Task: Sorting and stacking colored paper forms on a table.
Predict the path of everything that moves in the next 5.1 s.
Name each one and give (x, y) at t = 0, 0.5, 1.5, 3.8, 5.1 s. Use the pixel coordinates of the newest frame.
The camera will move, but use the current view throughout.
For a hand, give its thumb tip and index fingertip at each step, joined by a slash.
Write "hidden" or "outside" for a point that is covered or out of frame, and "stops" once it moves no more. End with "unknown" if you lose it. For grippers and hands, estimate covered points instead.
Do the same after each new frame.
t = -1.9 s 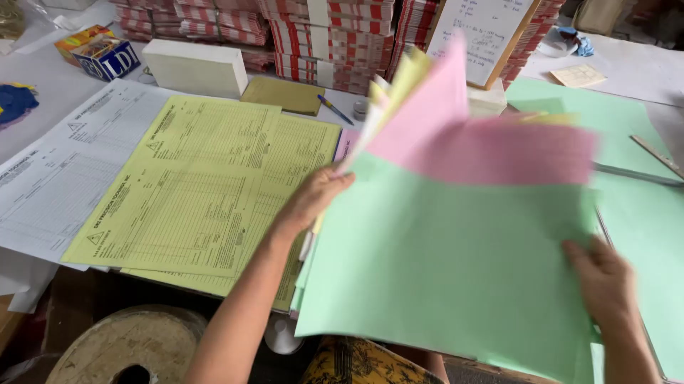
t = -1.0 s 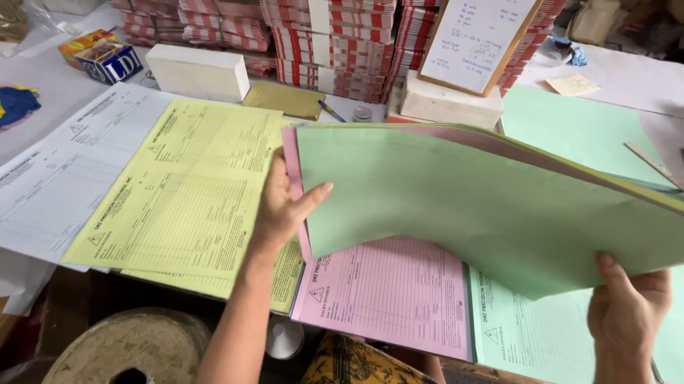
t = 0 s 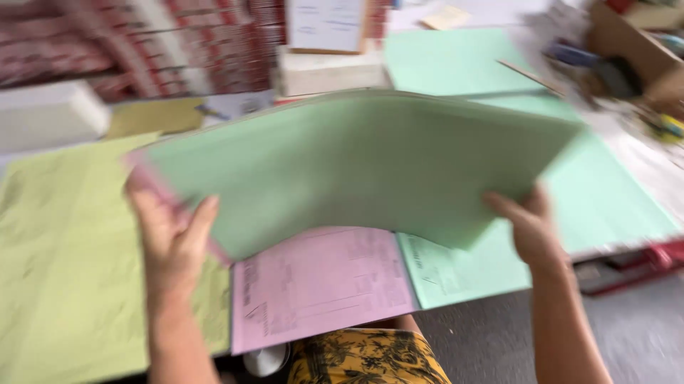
bundle of collated colored forms: (358, 165) (437, 187) (619, 164) hidden hidden
left hand: (213, 198)/(156, 159) (272, 195)/(268, 176) (278, 210)/(281, 201) (278, 201)/(282, 192) (254, 183)/(250, 172)
right hand: (490, 197)/(496, 173) (538, 223)/(542, 211) (653, 224)/(666, 218) unknown

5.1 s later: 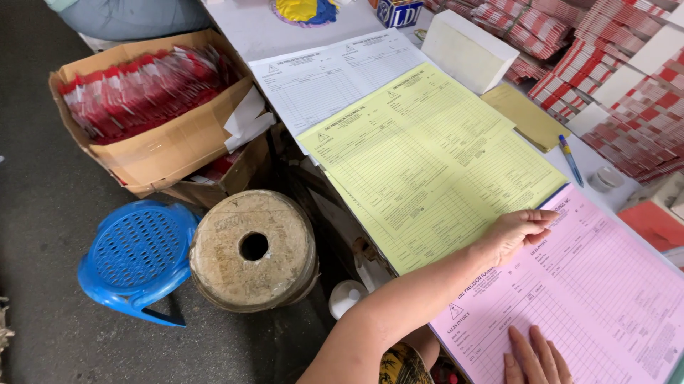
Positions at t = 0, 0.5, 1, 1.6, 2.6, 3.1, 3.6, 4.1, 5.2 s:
bundle of collated colored forms: hidden hidden (353, 82) (356, 89) (432, 175) (446, 176) (541, 268) (600, 330) outside
set of white, yellow and pink forms: hidden hidden hidden hidden (351, 85) (345, 93) (408, 166) (430, 179) (536, 278)
yellow invoice sheet: (406, 144) (411, 148) (445, 179) (445, 179) (445, 179) (426, 178) hidden hidden hidden
left hand: (546, 226)/(553, 216) (445, 207)/(439, 182) (374, 153)/(382, 149) (284, 103)/(286, 98) (285, 123)/(300, 114) (291, 99)/(288, 80) (379, 254)/(389, 245) (386, 221)/(377, 215) (500, 329)/(495, 316)
right hand: (506, 356)/(511, 347) (509, 354)/(517, 340) (412, 285)/(418, 249) (421, 282)/(433, 260) (384, 257)/(394, 235) (439, 238)/(462, 219) outside/(495, 367) outside outside

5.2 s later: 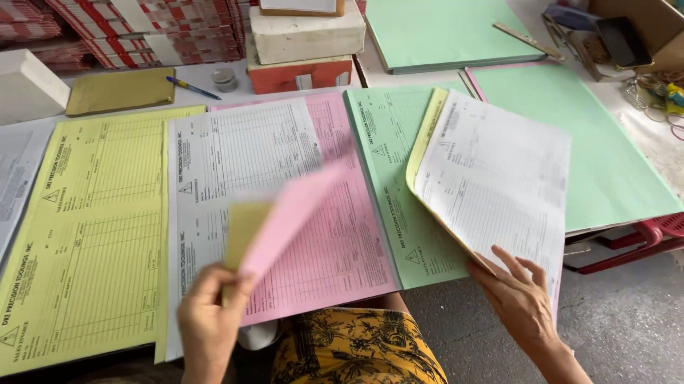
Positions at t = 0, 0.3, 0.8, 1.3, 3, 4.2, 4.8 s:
bundle of collated colored forms: (492, 187) (509, 182) (483, 179) (565, 126) (444, 86) (437, 208) (515, 268)
set of white, yellow and pink forms: (251, 208) (243, 178) (264, 176) (355, 188) hidden hidden hidden
left hand: (259, 281)/(251, 276) (247, 256)/(236, 230) (300, 240)/(296, 205) (420, 276)/(435, 258) (262, 109)/(249, 92) (224, 132)/(213, 108) (417, 166)/(413, 153)
right hand: (478, 285)/(473, 268) (461, 288)/(462, 255) (473, 268)/(469, 262) (542, 169)/(561, 114) unknown

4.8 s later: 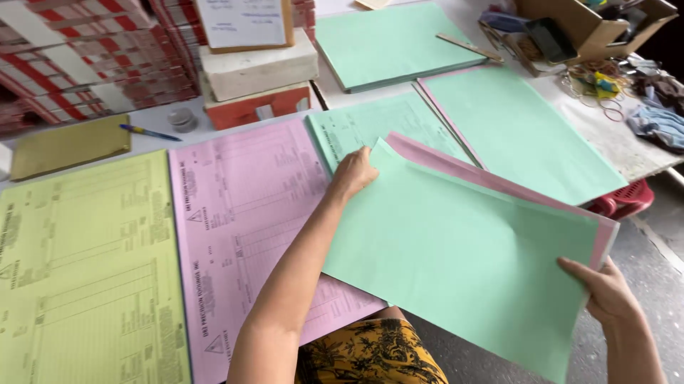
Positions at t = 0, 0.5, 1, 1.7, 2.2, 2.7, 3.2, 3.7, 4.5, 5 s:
bundle of collated colored forms: (465, 251) (477, 183) (458, 111) (537, 170) (501, 131) (454, 154) stops
left hand: (375, 169)/(370, 158) (358, 125)/(357, 109) (299, 109)/(275, 73) (267, 152)/(263, 139) (264, 146)/(261, 136) (241, 149)/(241, 138) outside outside outside outside
right hand: (568, 259)/(567, 247) (610, 216)/(619, 201) (543, 176)/(564, 160) (574, 239)/(586, 219) (561, 178)/(559, 177) (492, 218)/(496, 210) (274, 328)/(260, 316) (272, 328)/(258, 312) (272, 325)/(260, 308) (275, 327)/(263, 308)

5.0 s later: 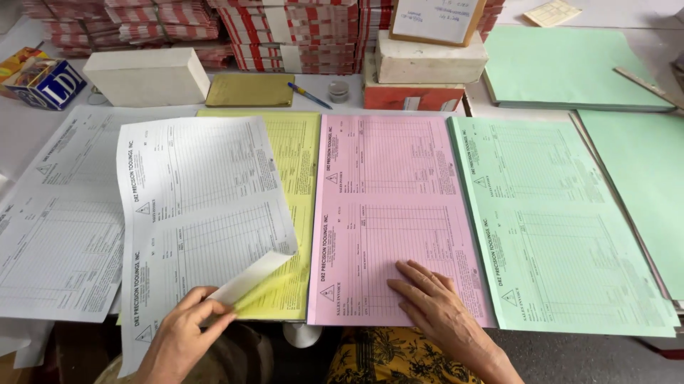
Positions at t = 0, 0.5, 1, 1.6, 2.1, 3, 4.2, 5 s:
set of white, yellow, pink and green forms: (203, 224) (213, 223) (283, 215) (338, 232) (360, 206) (520, 218) (527, 201) (527, 196)
set of white and yellow forms: hidden hidden hidden hidden hidden (147, 205) (147, 205) (150, 225)
left hand: (232, 319)/(228, 316) (210, 273)/(191, 251) (351, 297)/(359, 281) (381, 325)/(384, 317) (394, 280)/(399, 265) (548, 323)/(542, 314) unknown
right hand: (405, 304)/(395, 284) (400, 330)/(394, 281) (402, 335)/(397, 285) (435, 331)/(432, 294) (530, 320)/(535, 296) (550, 338)/(558, 273) (596, 272)/(577, 269) (589, 260)/(581, 256)

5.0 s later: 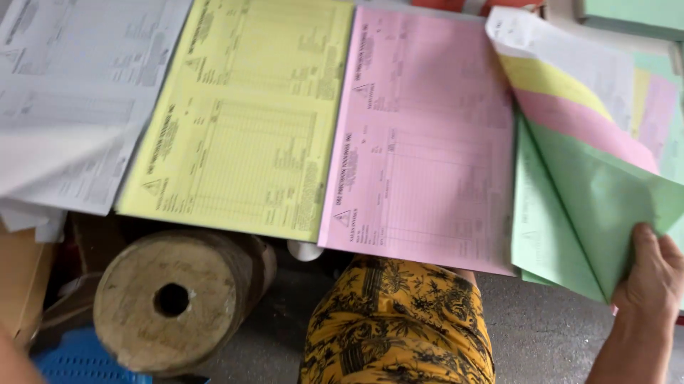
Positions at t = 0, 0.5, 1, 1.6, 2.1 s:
set of white, yellow, pink and green forms: (588, 149) (554, 145) (574, 154) (662, 184) outside
set of white and yellow forms: (148, 122) (151, 136) (210, 141) (358, 161) (387, 157)
right hand: (640, 231)/(630, 225) (574, 191)/(571, 183) (634, 240)/(633, 228) outside outside

